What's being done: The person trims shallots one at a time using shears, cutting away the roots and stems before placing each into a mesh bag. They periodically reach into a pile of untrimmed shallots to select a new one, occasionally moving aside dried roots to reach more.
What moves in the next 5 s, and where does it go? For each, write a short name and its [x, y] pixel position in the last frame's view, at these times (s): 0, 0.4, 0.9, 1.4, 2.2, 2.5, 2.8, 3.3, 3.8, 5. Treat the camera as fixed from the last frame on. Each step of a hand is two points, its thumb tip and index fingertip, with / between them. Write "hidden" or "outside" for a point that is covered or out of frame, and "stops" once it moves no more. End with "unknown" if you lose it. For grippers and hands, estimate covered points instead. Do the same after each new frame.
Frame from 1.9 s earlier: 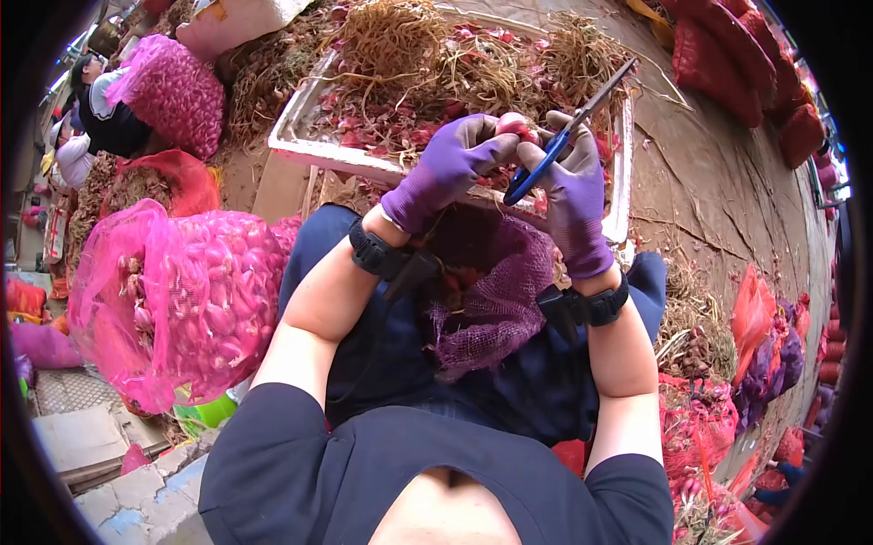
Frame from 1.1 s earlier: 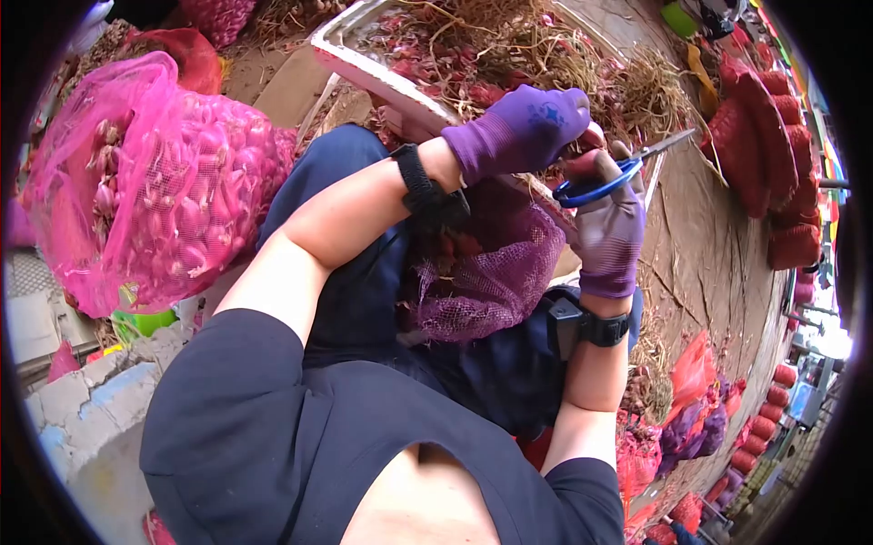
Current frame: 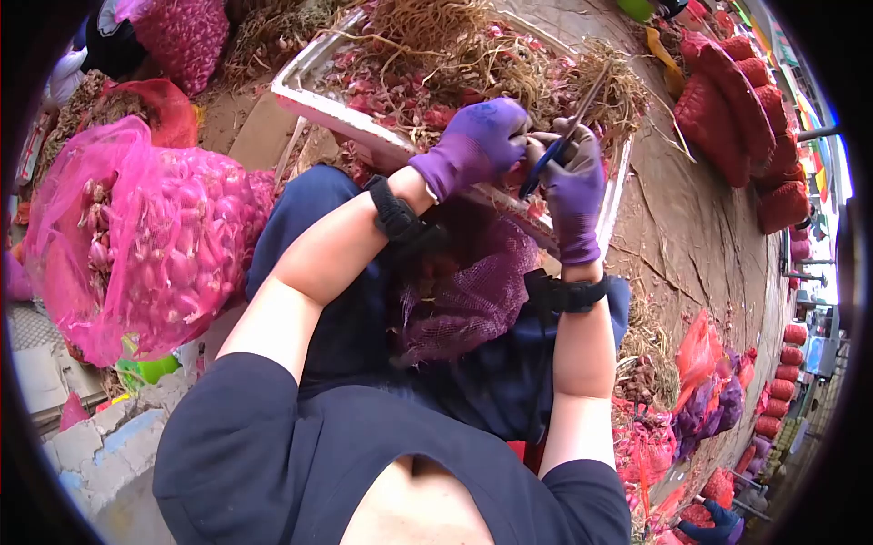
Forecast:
blue-handled shears: [563, 140] [579, 139] [580, 142] [604, 143] [559, 168] [594, 157] [592, 152] [590, 155] [569, 168] [549, 189]
round pink shallot: [527, 140] [519, 120] [508, 94] [549, 122] [522, 89] [534, 102] [545, 147] [565, 146] [535, 100] [512, 110]
left hand: [526, 138]/[520, 130] [527, 123]/[532, 103] [511, 89]/[510, 92] [555, 132]/[564, 99] [517, 92]/[513, 72] [527, 103]/[529, 93] [551, 155]/[562, 125] [550, 157]/[578, 122] [531, 103]/[540, 101] [513, 118]/[526, 64]
right hand: [532, 145]/[552, 126] [547, 144]/[571, 122] [549, 151]/[573, 127] [568, 147]/[593, 121] [522, 171]/[564, 161] [561, 149]/[567, 148] [563, 144]/[573, 136] [586, 152]/[575, 147] [538, 167]/[564, 152] [525, 200]/[522, 178]

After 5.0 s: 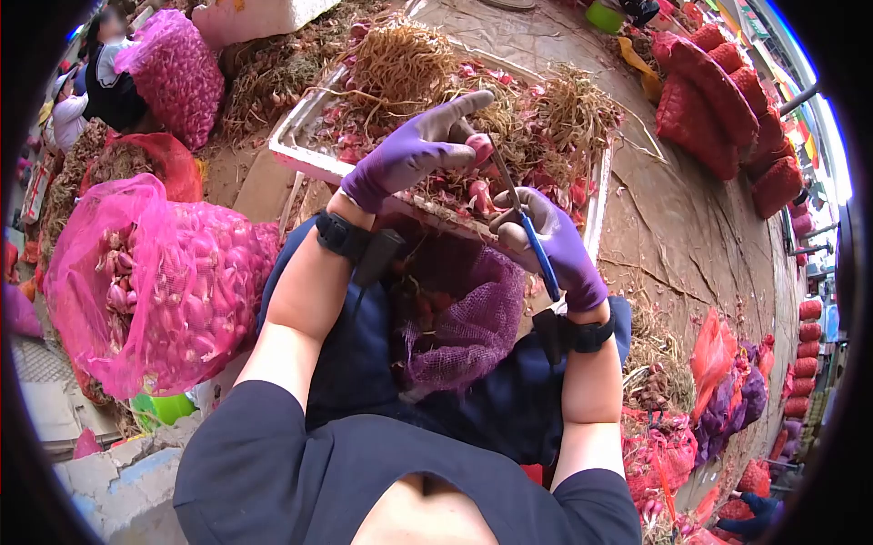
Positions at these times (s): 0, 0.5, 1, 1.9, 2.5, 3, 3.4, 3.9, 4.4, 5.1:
blue-handled shears: [521, 215] [513, 211] [513, 206] [511, 164] [574, 174] [528, 182] [516, 195] [557, 179] [582, 174] [577, 172]
round pink shallot: [477, 149] [478, 153] [473, 147] [111, 253] hidden hidden hidden hidden hidden hidden
tapered red shallot: [480, 195] [480, 195] [480, 195] [492, 179] [535, 166] [471, 134] [477, 146] [484, 141] [525, 169] [518, 175]
left hand: [477, 156]/[488, 103] [473, 141]/[490, 104] [482, 145]/[488, 100] [101, 252]/[90, 236] [536, 171]/[538, 153] [487, 148]/[480, 93] [475, 167]/[491, 107] [475, 117]/[500, 122] [528, 169]/[538, 158] [519, 179]/[524, 156]
right hand: [498, 228]/[497, 209] [487, 219]/[500, 205] [486, 218]/[505, 201] [491, 176]/[512, 159] [549, 175]/[563, 156] [495, 215]/[536, 178] [492, 221]/[519, 193] [516, 190]/[539, 172] [548, 174]/[560, 157] [546, 171]/[555, 157]

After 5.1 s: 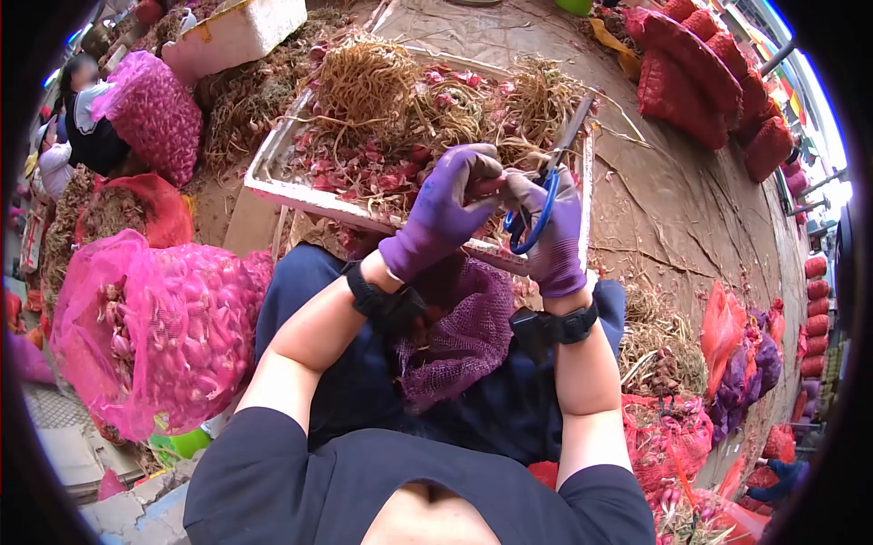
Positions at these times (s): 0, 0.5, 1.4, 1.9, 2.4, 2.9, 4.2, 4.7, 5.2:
blue-handled shears: [551, 172] [553, 174] [544, 178] [539, 181] [517, 184] [509, 188] [487, 197] [529, 190] [530, 184]
tapered red shallot: [488, 184] [499, 186] [497, 193] [505, 199] [485, 184] [488, 190] [471, 193] [486, 187] [499, 200]
left hand: [490, 187]/[493, 162] [492, 193]/[499, 170] [494, 207]/[503, 175] [495, 211]/[506, 185] [487, 181]/[492, 177] [478, 182]/[485, 197] [467, 182]/[470, 187] [472, 173]/[478, 189] [449, 151]/[453, 160]
right hand: [517, 176]/[527, 159] [519, 182]/[534, 160] [514, 192]/[528, 171] [517, 197]/[530, 173] [491, 200]/[507, 171] [483, 204]/[507, 174] [485, 216]/[490, 180] [493, 201]/[511, 171] [516, 193]/[501, 186]

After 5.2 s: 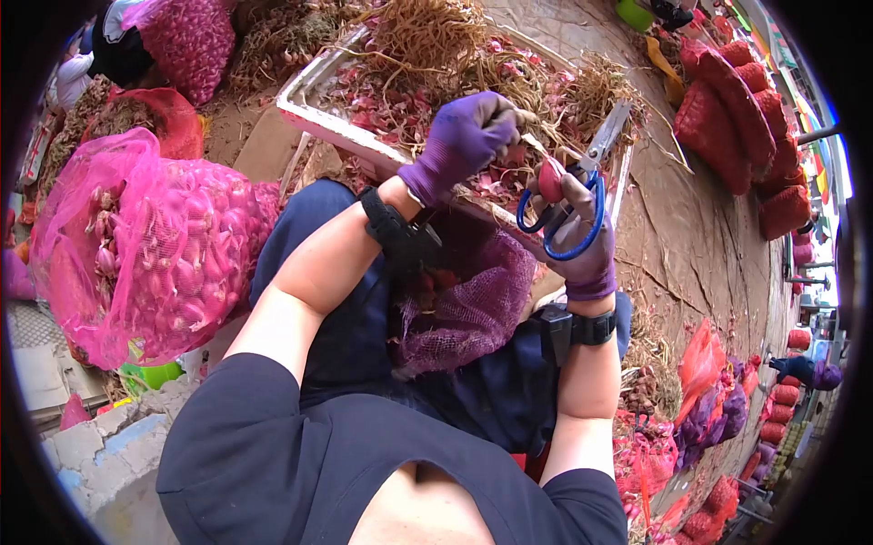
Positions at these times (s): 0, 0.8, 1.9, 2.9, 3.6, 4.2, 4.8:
blue-handled shears: [585, 173] [583, 168] [577, 171] [628, 179] [572, 175] [567, 175] [595, 169]
tapered red shallot: [551, 180] [546, 166] [541, 180] [586, 161] [549, 155] [548, 159] [556, 154]
left hand: [512, 118]/[512, 129] [533, 142]/[543, 151] [519, 168]/[530, 161] [536, 177]/[544, 178] [532, 147]/[546, 162] [531, 145]/[531, 154] [524, 135]/[523, 145]
right hand: [570, 178]/[555, 167] [561, 172]/[559, 150] [542, 187]/[561, 152] [594, 172]/[619, 145] [536, 170]/[570, 148] [534, 172]/[567, 149] [569, 163]/[580, 148]

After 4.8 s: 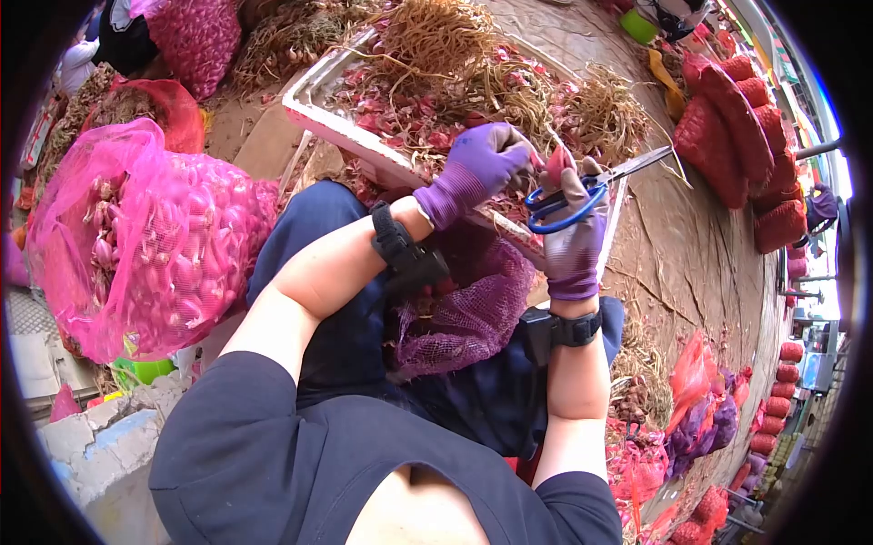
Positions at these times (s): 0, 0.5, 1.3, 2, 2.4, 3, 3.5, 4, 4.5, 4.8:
blue-handled shears: [597, 181] [585, 178] [576, 199] [575, 198] [561, 194] [608, 203] [614, 187] [689, 217] [673, 185] [513, 161]
tapered red shallot: [559, 165] [547, 161] [525, 150] [533, 156] [521, 151] [508, 148] [118, 187] hidden hidden hidden
left hand: [529, 145]/[527, 155] [554, 177]/[559, 169] [528, 172]/[542, 145] [533, 176]/[556, 150] [526, 172]/[542, 142] [503, 177]/[524, 146] [133, 191]/[123, 168] [473, 117]/[474, 107] [479, 103]/[470, 91] [479, 90]/[474, 88]
right hand: [572, 174]/[583, 160] [514, 212]/[559, 154] [546, 208]/[555, 199] [540, 200]/[559, 193] [523, 208]/[555, 177] [579, 195]/[607, 181] [606, 190]/[642, 186] [672, 211]/[690, 204] [640, 173]/[641, 171] [498, 152]/[495, 166]

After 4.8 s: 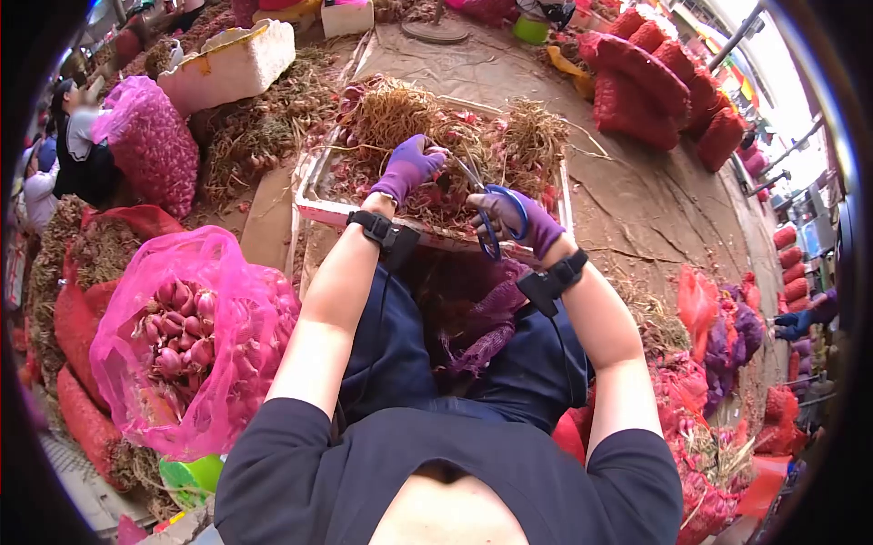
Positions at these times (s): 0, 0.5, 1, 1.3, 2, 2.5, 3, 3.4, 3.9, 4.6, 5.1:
blue-handled shears: [484, 198] [502, 187] [487, 178] [528, 169] [535, 177] [526, 190] [528, 178] [526, 181] [528, 187] [534, 189] [547, 186]
slender red shallot: [435, 158] [441, 151] [438, 147] [480, 171] [501, 185] [490, 195] [498, 181] [497, 179] [503, 189] stops
left hand: [442, 155]/[437, 154] [453, 141]/[445, 145] [446, 134]/[450, 139] [483, 182]/[492, 165] [500, 191]/[506, 177] [496, 205]/[507, 190] [490, 176]/[500, 175] [495, 182]/[505, 177] [506, 186]/[509, 179] [511, 201]/[508, 166] [510, 201]/[513, 191]
right hand: [473, 195]/[473, 205] [507, 176]/[479, 195] [491, 162]/[469, 184] [502, 176]/[512, 163] [516, 184]/[520, 170] [508, 204]/[509, 187] [508, 186]/[520, 170] [504, 186]/[518, 174] [505, 199]/[523, 176] [515, 198]/[528, 178] [527, 190]/[536, 176]

